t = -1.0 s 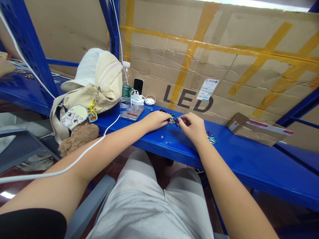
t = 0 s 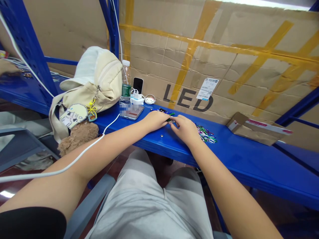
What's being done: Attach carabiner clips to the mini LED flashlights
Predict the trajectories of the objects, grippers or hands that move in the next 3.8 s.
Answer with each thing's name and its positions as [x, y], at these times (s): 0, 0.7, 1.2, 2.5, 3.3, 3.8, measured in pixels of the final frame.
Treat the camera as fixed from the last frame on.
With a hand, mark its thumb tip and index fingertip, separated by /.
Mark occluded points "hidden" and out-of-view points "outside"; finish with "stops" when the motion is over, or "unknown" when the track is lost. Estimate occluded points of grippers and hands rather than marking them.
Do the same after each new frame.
right hand: [171, 123]/[170, 120] [174, 120]/[173, 119] [177, 118]/[178, 114] [174, 117]/[173, 116] [173, 121]/[171, 119] [178, 122]/[177, 119]

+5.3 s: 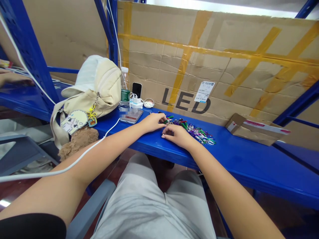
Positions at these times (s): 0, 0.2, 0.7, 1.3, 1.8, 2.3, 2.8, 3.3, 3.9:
green mini LED flashlight: [163, 121] [164, 122] [165, 123] [165, 122] [167, 122] [165, 123] [166, 125] [169, 127] [172, 125]
small metallic carabiner clip: hidden hidden hidden hidden hidden [206, 134] [204, 140] [176, 127] [176, 125]
left hand: [165, 126]/[165, 123] [165, 127]/[165, 124] [167, 129]/[167, 126] [168, 128]/[165, 124] [167, 126]/[167, 124] [168, 128]/[167, 125] [169, 130]/[168, 127] [170, 130]/[173, 128] [172, 129]/[176, 128]
right hand: [162, 136]/[162, 135] [169, 127]/[168, 126] [172, 122]/[167, 118] [183, 118]/[182, 115] [191, 129]/[191, 129] [205, 135]/[203, 136] [201, 141]/[201, 141] [176, 128]/[172, 125] [174, 129]/[174, 122]

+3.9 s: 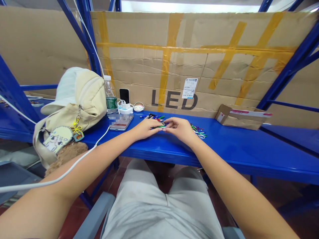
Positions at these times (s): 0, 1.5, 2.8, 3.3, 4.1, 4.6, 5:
green mini LED flashlight: [161, 127] [166, 127] [169, 128] stops
silver mini LED flashlight: hidden hidden [161, 115] [155, 115] [159, 125] [159, 122] [159, 122]
small metallic carabiner clip: [165, 126] [175, 128] hidden hidden hidden hidden hidden
left hand: [161, 130]/[165, 129] [156, 117]/[157, 118] [160, 121]/[160, 118] [155, 122]/[157, 120] [155, 131]/[158, 130] [155, 128]/[160, 126] [155, 127]/[159, 127]
right hand: [164, 130]/[163, 124] [174, 125]/[174, 128] [169, 126]/[168, 124] [156, 127]/[157, 127] [162, 126]/[160, 125] [163, 123]/[159, 121] [161, 128]/[159, 126]

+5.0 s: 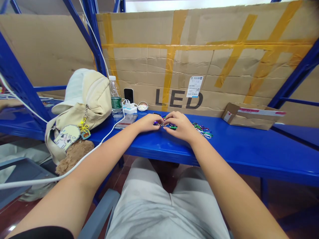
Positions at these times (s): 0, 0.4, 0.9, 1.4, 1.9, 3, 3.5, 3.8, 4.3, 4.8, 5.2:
silver mini LED flashlight: [162, 121] [163, 122] [163, 120] [158, 111] [159, 117] [157, 115] [159, 119] [160, 119] [159, 121] [160, 120] [163, 123]
left hand: [159, 126]/[163, 126] [159, 126]/[162, 126] [159, 125]/[164, 123] [157, 117]/[158, 115] [157, 122]/[159, 121] [156, 119]/[157, 118] [156, 124]/[159, 123] [156, 124]/[159, 123] [157, 125]/[158, 125] [159, 124]/[161, 122] [165, 126]/[162, 128]
right hand: [165, 127]/[163, 125] [165, 125]/[164, 124] [171, 120]/[170, 119] [158, 126]/[159, 127] [164, 117]/[163, 117] [154, 128]/[154, 129] [163, 117]/[162, 117] [162, 118]/[160, 119] [162, 120]/[159, 120] [204, 131]/[203, 133] [203, 132]/[202, 133]

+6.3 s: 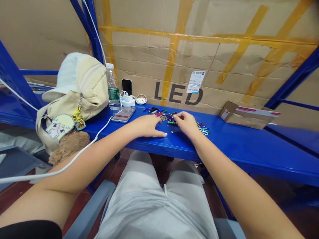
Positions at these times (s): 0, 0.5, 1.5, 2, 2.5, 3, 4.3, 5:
silver mini LED flashlight: [163, 118] [167, 115] [169, 119] [168, 119] [169, 121] [170, 120] [170, 115] [170, 114]
small metallic carabiner clip: hidden hidden hidden hidden [178, 121] [174, 118] [174, 115] [176, 113]
left hand: [167, 134]/[160, 126] [169, 118]/[168, 116] [168, 124]/[170, 121] [168, 124]/[170, 121] [168, 124]/[170, 121] [170, 122]/[172, 120] [171, 118]/[174, 117] [169, 111]/[171, 109]
right hand: [174, 117]/[174, 119] [172, 131]/[172, 128] [171, 119]/[170, 120] [176, 121]/[176, 121] [178, 123]/[177, 124] [173, 119]/[175, 115] [173, 114]/[174, 121] [176, 109]/[176, 119]

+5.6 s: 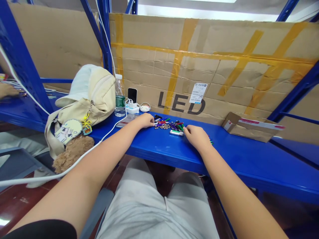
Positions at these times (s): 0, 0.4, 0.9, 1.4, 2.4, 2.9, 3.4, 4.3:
silver mini LED flashlight: hidden hidden [161, 110] [162, 119] stops
left hand: [153, 125]/[153, 125] [158, 118]/[155, 118] [158, 116]/[157, 115] [162, 126]/[161, 122] stops
right hand: [185, 128]/[186, 134] [183, 128]/[185, 134] [171, 128]/[172, 128] unknown

